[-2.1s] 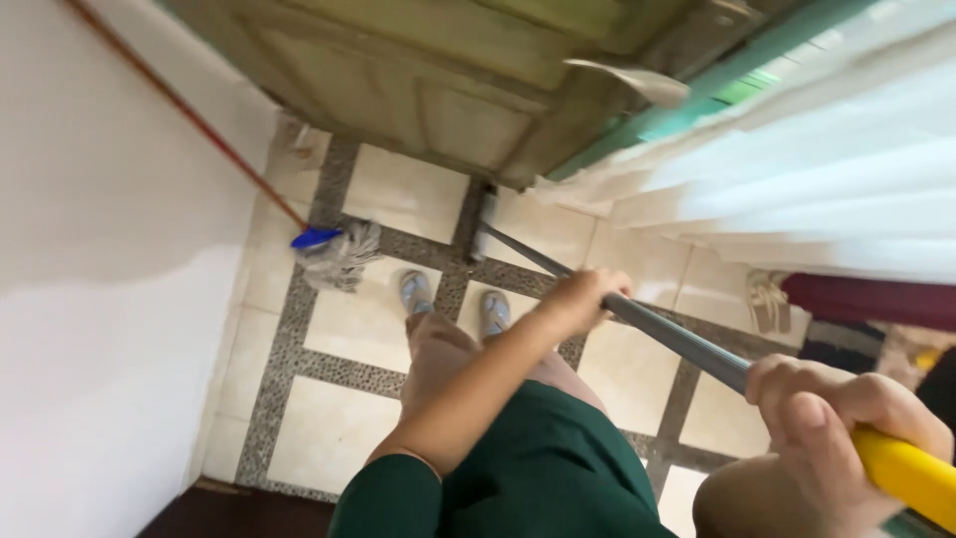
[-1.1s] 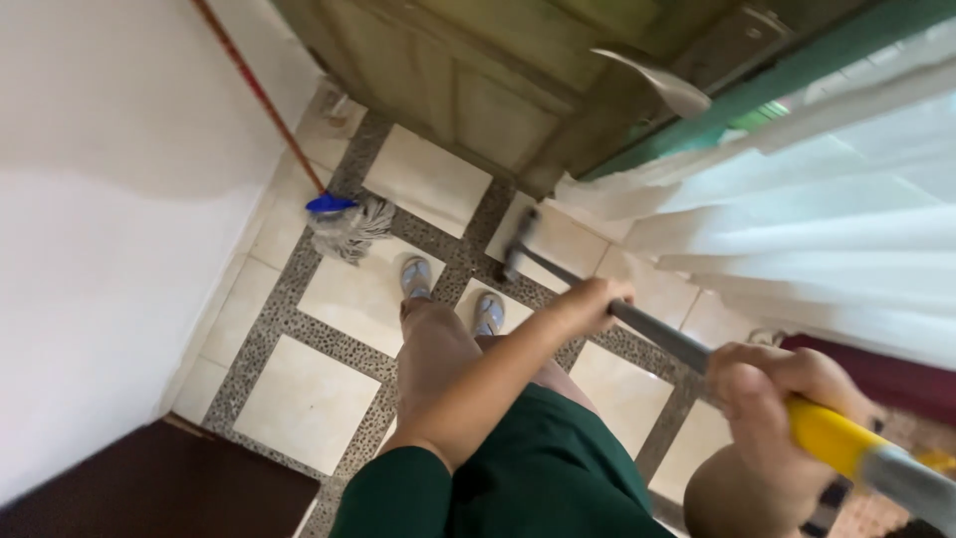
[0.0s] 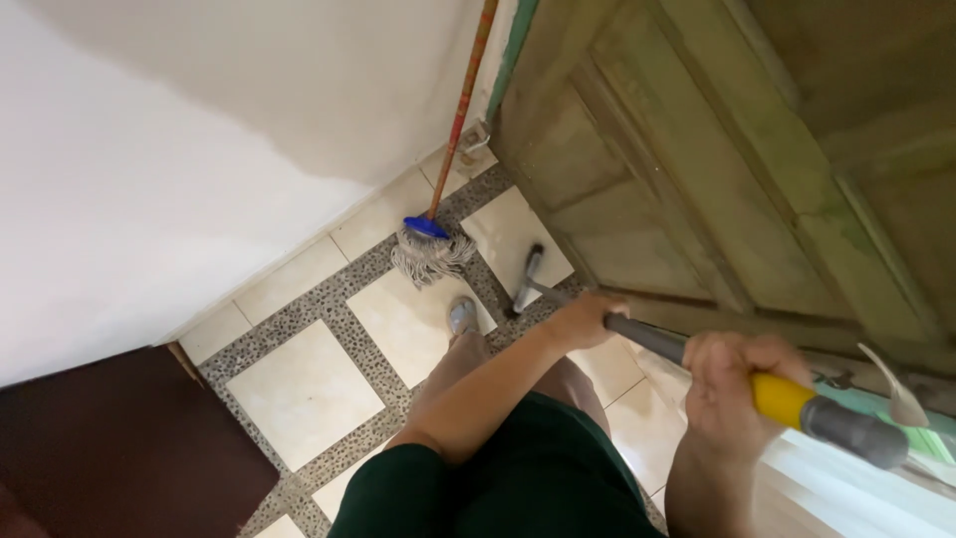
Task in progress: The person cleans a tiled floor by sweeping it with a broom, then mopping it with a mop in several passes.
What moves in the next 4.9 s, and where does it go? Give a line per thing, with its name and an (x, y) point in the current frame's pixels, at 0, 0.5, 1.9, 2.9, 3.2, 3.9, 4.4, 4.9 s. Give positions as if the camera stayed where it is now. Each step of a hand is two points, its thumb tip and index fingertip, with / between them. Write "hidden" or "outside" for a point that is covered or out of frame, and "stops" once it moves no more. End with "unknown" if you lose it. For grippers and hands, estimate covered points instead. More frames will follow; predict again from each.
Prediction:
grey broom with yellow grip: (620, 324) (631, 247) (657, 133) (477, 144) (549, 126) (522, 165) (538, 156) (442, 102)
string mop with red-orange handle: (454, 142) (454, 142) (464, 117) (377, 361) (371, 369) (385, 382) (403, 373) (418, 347)
left hand: (621, 324)/(623, 321) (614, 234)/(627, 213) (507, 7)/(494, 7) (358, 382)/(353, 379) (350, 380)/(349, 383) (368, 368)/(365, 379) (392, 351)/(387, 352) (431, 308)/(418, 302)
right hand: (724, 355)/(741, 359) (834, 224)/(838, 239) outside (486, 18)/(518, 32) (621, 11)/(631, 26) (500, 92)/(532, 106) (569, 149)/(592, 135) outside

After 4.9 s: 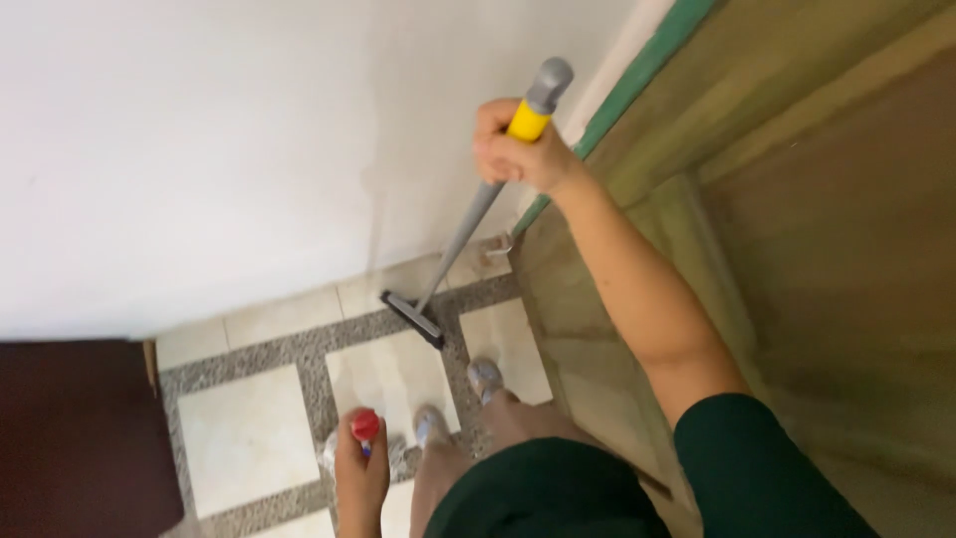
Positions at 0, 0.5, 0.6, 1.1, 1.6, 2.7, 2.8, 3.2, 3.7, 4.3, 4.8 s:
grey broom with yellow grip: (469, 221) (533, 161) (531, 162) (489, 245) stops
string mop with red-orange handle: (364, 442) (382, 397) (388, 394) (356, 422) (351, 410) (170, 534) outside outside (49, 428) outside outside
left hand: (380, 423)/(371, 412) (411, 390)/(401, 380) (415, 387)/(406, 378) (420, 350)/(395, 333) (445, 333)/(427, 331) (273, 453)/(264, 456) (251, 484)/(239, 487) (181, 473)/(175, 475) (172, 376)/(167, 380) (115, 432)/(107, 434) (57, 455)/(49, 455)
right hand: (482, 152)/(507, 155) outside/(618, 4) (606, 13)/(635, 0) (405, 342)/(416, 340) (485, 374)/(471, 373) outside outside outside (47, 498)/(37, 479) outside outside

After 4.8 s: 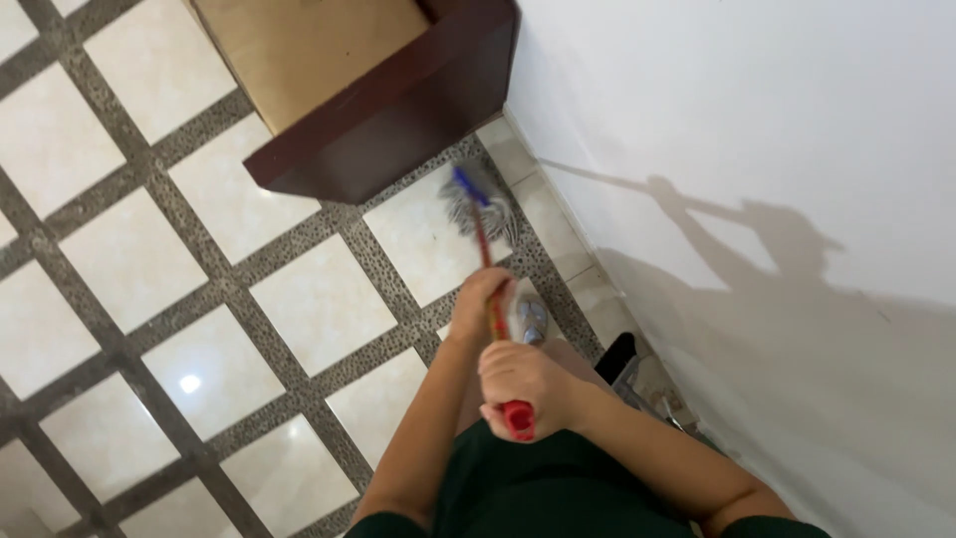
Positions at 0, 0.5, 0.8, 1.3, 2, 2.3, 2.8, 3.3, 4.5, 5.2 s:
string mop with red-orange handle: (485, 254) (511, 186) (559, 218) (618, 332) (633, 432) (605, 467) (458, 408) (397, 379) (80, 389) (123, 219)
left hand: (509, 283)/(509, 279) (533, 235)/(530, 232) (558, 278)/(564, 271) (586, 378)/(586, 371) (612, 455)/(617, 452) (592, 477)/(592, 472) (506, 404)/(510, 399) (465, 380)/(467, 372) (205, 361)/(198, 363) (222, 205)/(230, 213)
right hand: (485, 408)/(508, 407) (497, 319)/(521, 323) (550, 344)/(567, 350) (578, 424)/(596, 440) outside outside outside (367, 511)/(378, 520) (62, 478)/(66, 462) (94, 253)/(105, 242)

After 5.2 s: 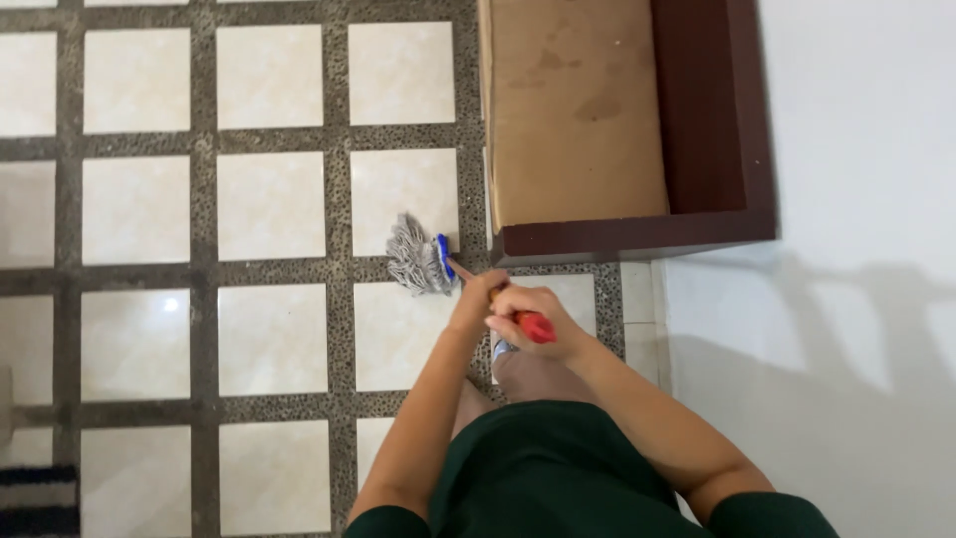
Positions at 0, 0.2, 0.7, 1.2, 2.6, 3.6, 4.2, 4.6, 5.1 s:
string mop with red-orange handle: (463, 273) (418, 258) (435, 198) (356, 147) outside outside outside outside outside
left hand: (505, 282)/(507, 292) (463, 269)/(465, 269) (503, 229)/(501, 224) (410, 208)/(407, 202) (431, 78)/(425, 73) outside outside outside outside
right hand: (492, 325)/(506, 322) (449, 317)/(467, 305) (546, 223)/(512, 215) (344, 189)/(358, 186) (356, 24)/(373, 17) outside outside outside outside

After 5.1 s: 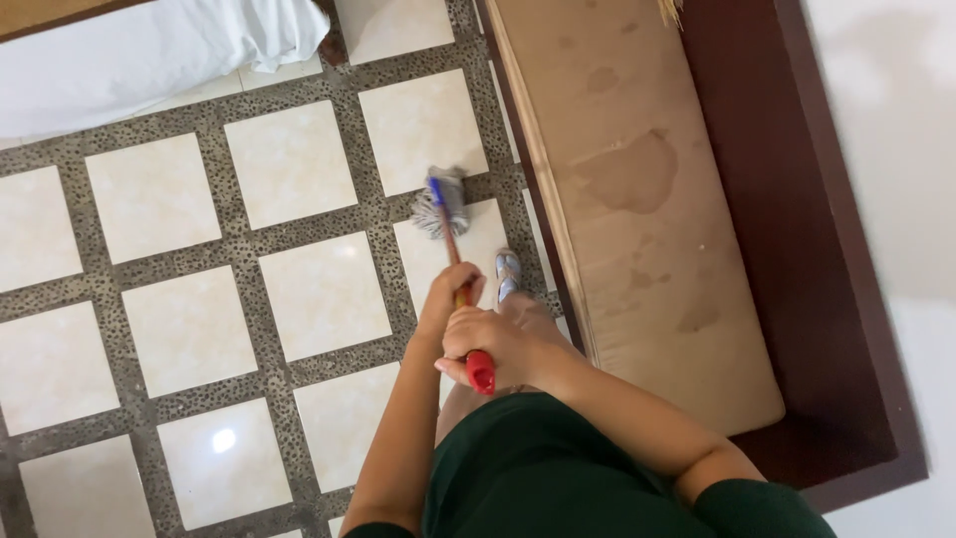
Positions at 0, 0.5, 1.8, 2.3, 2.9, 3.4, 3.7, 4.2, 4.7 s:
string mop with red-orange handle: (451, 250) (501, 138) outside outside outside outside outside outside outside
left hand: (482, 281)/(478, 278) (530, 193)/(528, 192) (465, 41)/(463, 36) outside outside outside outside outside outside
right hand: (439, 373)/(467, 366) (496, 224)/(519, 223) outside outside outside outside outside outside outside

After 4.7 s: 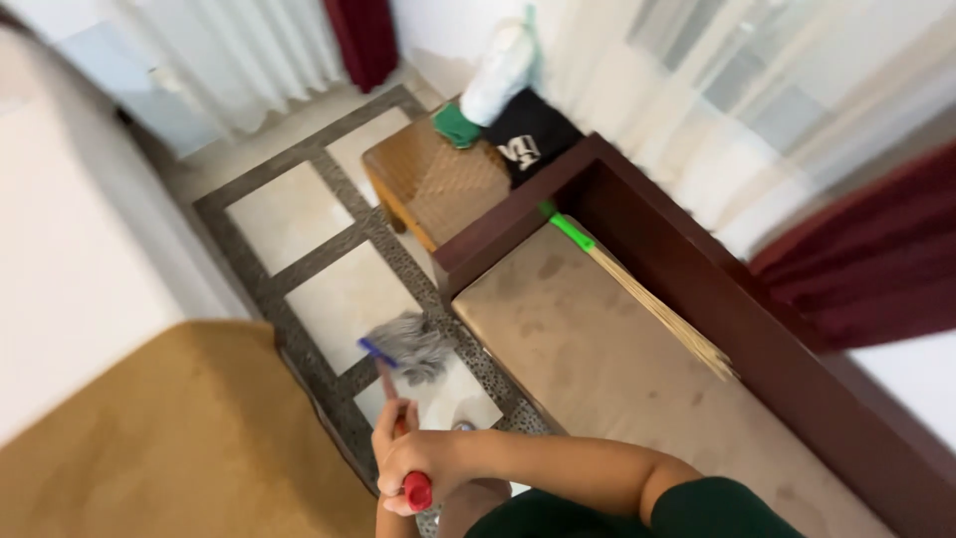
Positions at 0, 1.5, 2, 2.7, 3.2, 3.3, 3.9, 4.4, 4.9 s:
string mop with red-orange handle: (390, 389) (366, 184) (304, 160) (207, 103) (231, 79) (221, 77) (246, 13) outside outside
left hand: (421, 408)/(415, 408) (394, 219)/(388, 220) (354, 196)/(349, 194) (255, 149)/(250, 149) (266, 130)/(261, 130) (258, 127)/(254, 126) (290, 62)/(285, 63) (316, 33)/(312, 34) outside
right hand: (393, 513)/(415, 500) (343, 248)/(365, 237) (316, 189)/(334, 180) (177, 136)/(202, 130) (155, 115)/(180, 113) (149, 109)/(173, 106) (204, 18)/(227, 17) outside outside

